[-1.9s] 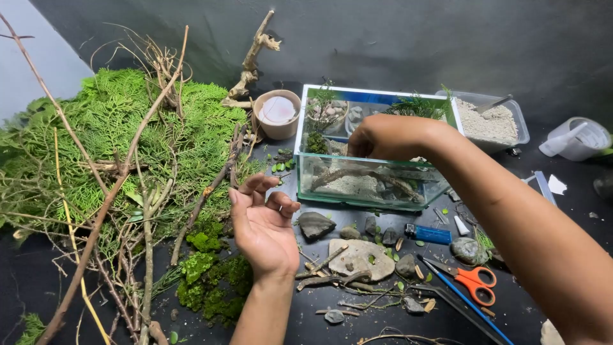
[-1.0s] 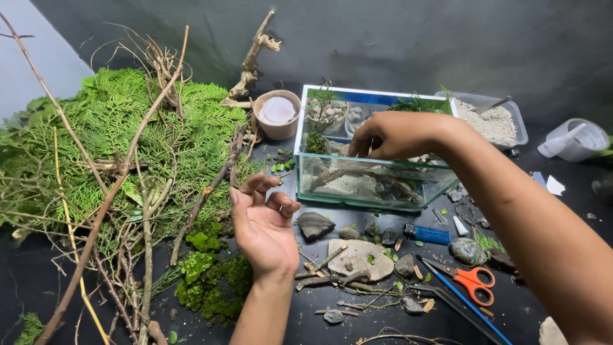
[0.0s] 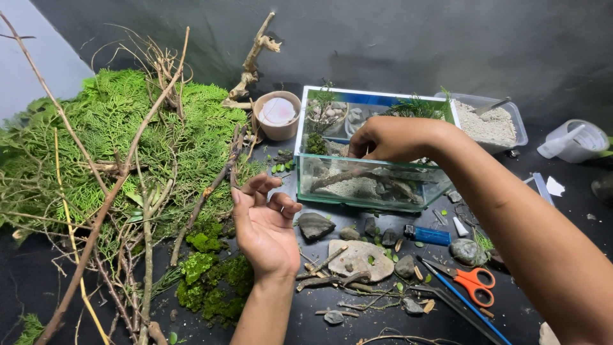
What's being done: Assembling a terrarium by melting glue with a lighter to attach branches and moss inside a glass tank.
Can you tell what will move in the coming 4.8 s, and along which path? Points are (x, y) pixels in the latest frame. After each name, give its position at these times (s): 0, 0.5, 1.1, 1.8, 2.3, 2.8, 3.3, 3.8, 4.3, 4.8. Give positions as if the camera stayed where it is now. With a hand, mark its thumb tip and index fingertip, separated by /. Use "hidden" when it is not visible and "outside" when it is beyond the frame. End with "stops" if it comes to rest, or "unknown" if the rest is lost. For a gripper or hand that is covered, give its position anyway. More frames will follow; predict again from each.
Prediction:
left hand: (232, 194)/(262, 178) (232, 195)/(262, 179) (232, 194)/(262, 179) (234, 193)/(262, 178) (232, 193)/(262, 180) (265, 187)/(259, 184) (262, 190)/(256, 185) (399, 263)/(395, 252) (222, 188)/(218, 176) (221, 182)/(218, 170)
right hand: (349, 170)/(354, 167) (351, 165)/(353, 166) (351, 170)/(355, 169) (354, 168)/(354, 169) (353, 165)/(351, 166) (433, 119)/(438, 127) (405, 333)/(411, 323) (392, 334)/(396, 326) (403, 311)/(403, 308) (397, 309)/(405, 314)

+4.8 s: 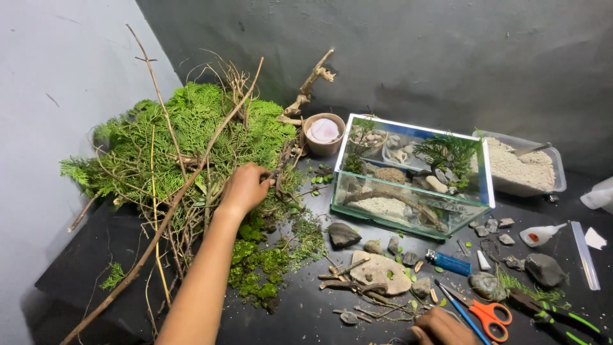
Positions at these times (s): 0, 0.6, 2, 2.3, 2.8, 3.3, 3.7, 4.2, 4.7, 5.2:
twisted forked dark branch: (275, 172) (273, 164) (525, 124) (511, 134) (507, 130) (489, 128) (494, 122) (440, 120) (429, 139) (429, 152)
left hand: (271, 185)/(269, 175) (265, 182)/(263, 171) (507, 134)/(522, 121) (496, 140)/(510, 131) (497, 138)/(521, 92) (385, 130)/(378, 103) (359, 147)/(354, 129) (369, 133)/(374, 124) (374, 132)/(376, 116) (375, 136)/(374, 118)
right hand: (408, 322)/(416, 329) (404, 326)/(408, 330) outside (549, 127)/(546, 110) (569, 115)/(534, 123) (551, 126)/(514, 122) (548, 106)/(513, 109) (482, 107)/(468, 118) (471, 130)/(452, 138) (475, 146)/(456, 156)

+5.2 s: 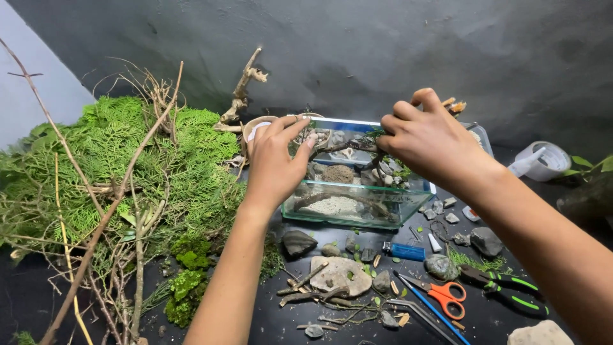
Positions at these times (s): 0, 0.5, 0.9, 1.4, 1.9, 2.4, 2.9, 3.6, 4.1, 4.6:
twisted forked dark branch: (371, 149) (371, 152) (371, 152) (372, 163) (374, 163) (375, 163) (375, 164) stops
left hand: (312, 139)/(310, 120) (313, 140)/(311, 120) (314, 142)/(313, 122) (343, 175)/(346, 174) (342, 183)/(328, 176) (332, 178)/(326, 174) (330, 176)/(327, 173) (333, 178)/(326, 175) (338, 185)/(327, 183) (329, 179)/(336, 185)
right hand: (412, 138)/(397, 150) (401, 150)/(393, 156) (398, 153)/(391, 155) (402, 145)/(392, 154) (402, 145)/(392, 155) (404, 148)/(394, 157) (408, 143)/(392, 155) (399, 151)/(390, 159) (398, 150)/(393, 159) (388, 158)/(388, 152)

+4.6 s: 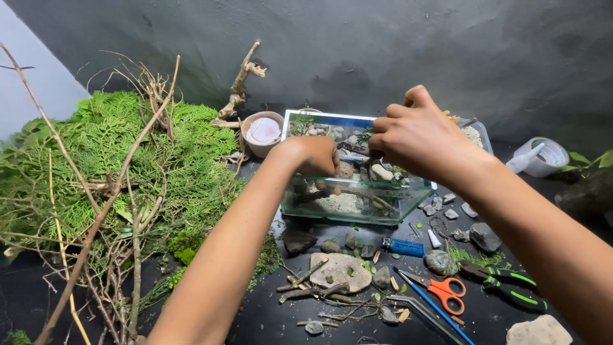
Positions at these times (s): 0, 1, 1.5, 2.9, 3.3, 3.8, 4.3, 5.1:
twisted forked dark branch: (370, 161) (375, 164) (377, 163) (388, 158) (389, 150) stops
left hand: (327, 176)/(334, 182) (335, 172)/(340, 179) (337, 175)/(339, 178) (351, 141)/(358, 137) (354, 148)/(362, 140) (332, 148)/(347, 149) (331, 142)/(348, 144) (311, 160)/(312, 114)
right hand: (387, 153)/(387, 148) (393, 170)/(389, 157) (395, 167)/(393, 158) (445, 145)/(443, 130) (443, 132)/(442, 112) (441, 129)/(442, 111) stops

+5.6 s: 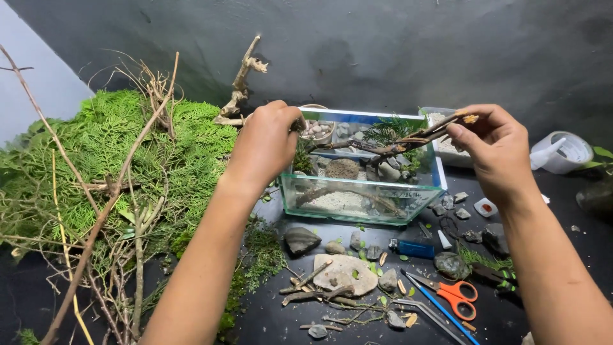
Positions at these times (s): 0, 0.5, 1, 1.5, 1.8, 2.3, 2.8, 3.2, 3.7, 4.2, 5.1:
twisted forked dark branch: (392, 149) (393, 152) (394, 155) (399, 160) (400, 161) (401, 160) (395, 149) (393, 146) (394, 144) (394, 146) (389, 149)
left hand: (284, 130)/(295, 131) (291, 131)/(301, 124) (290, 131)/(299, 124) (292, 132)/(296, 123) (292, 132)/(297, 122) (291, 131)/(295, 123) (293, 133)/(295, 125) (295, 133)/(297, 123) (294, 135)/(298, 117) (299, 145)/(299, 113) (293, 137)/(288, 128)
right hand: (451, 128)/(458, 115) (452, 135)/(461, 120) (460, 139)/(470, 128) (470, 152)/(481, 140) (472, 156)/(485, 144) (470, 153)/(482, 140) (448, 127)/(456, 109) (447, 121)/(453, 102) (449, 116)/(453, 101) (443, 129)/(448, 110) (437, 133)/(439, 124)

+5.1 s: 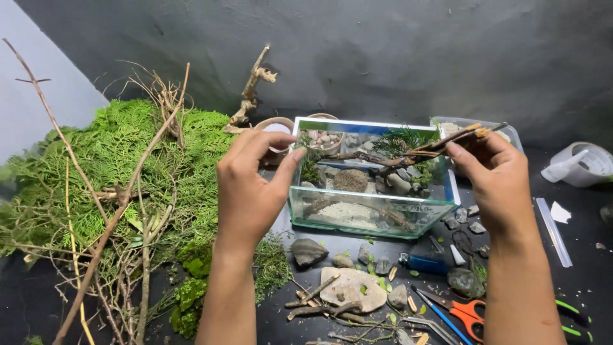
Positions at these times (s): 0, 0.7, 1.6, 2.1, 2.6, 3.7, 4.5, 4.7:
twisted forked dark branch: (400, 162) (404, 165) (420, 181) (410, 161) (380, 137) (365, 136) (386, 147) (386, 146)
left hand: (301, 151)/(296, 142) (312, 157)/(311, 143) (304, 154)/(303, 137) stops
right hand: (451, 147)/(453, 136) (460, 152)/(466, 142) (502, 176)/(508, 159) (477, 123)/(470, 108) (417, 90)/(407, 81) (399, 83)/(387, 75) (425, 108)/(416, 103) (427, 105)/(412, 86)

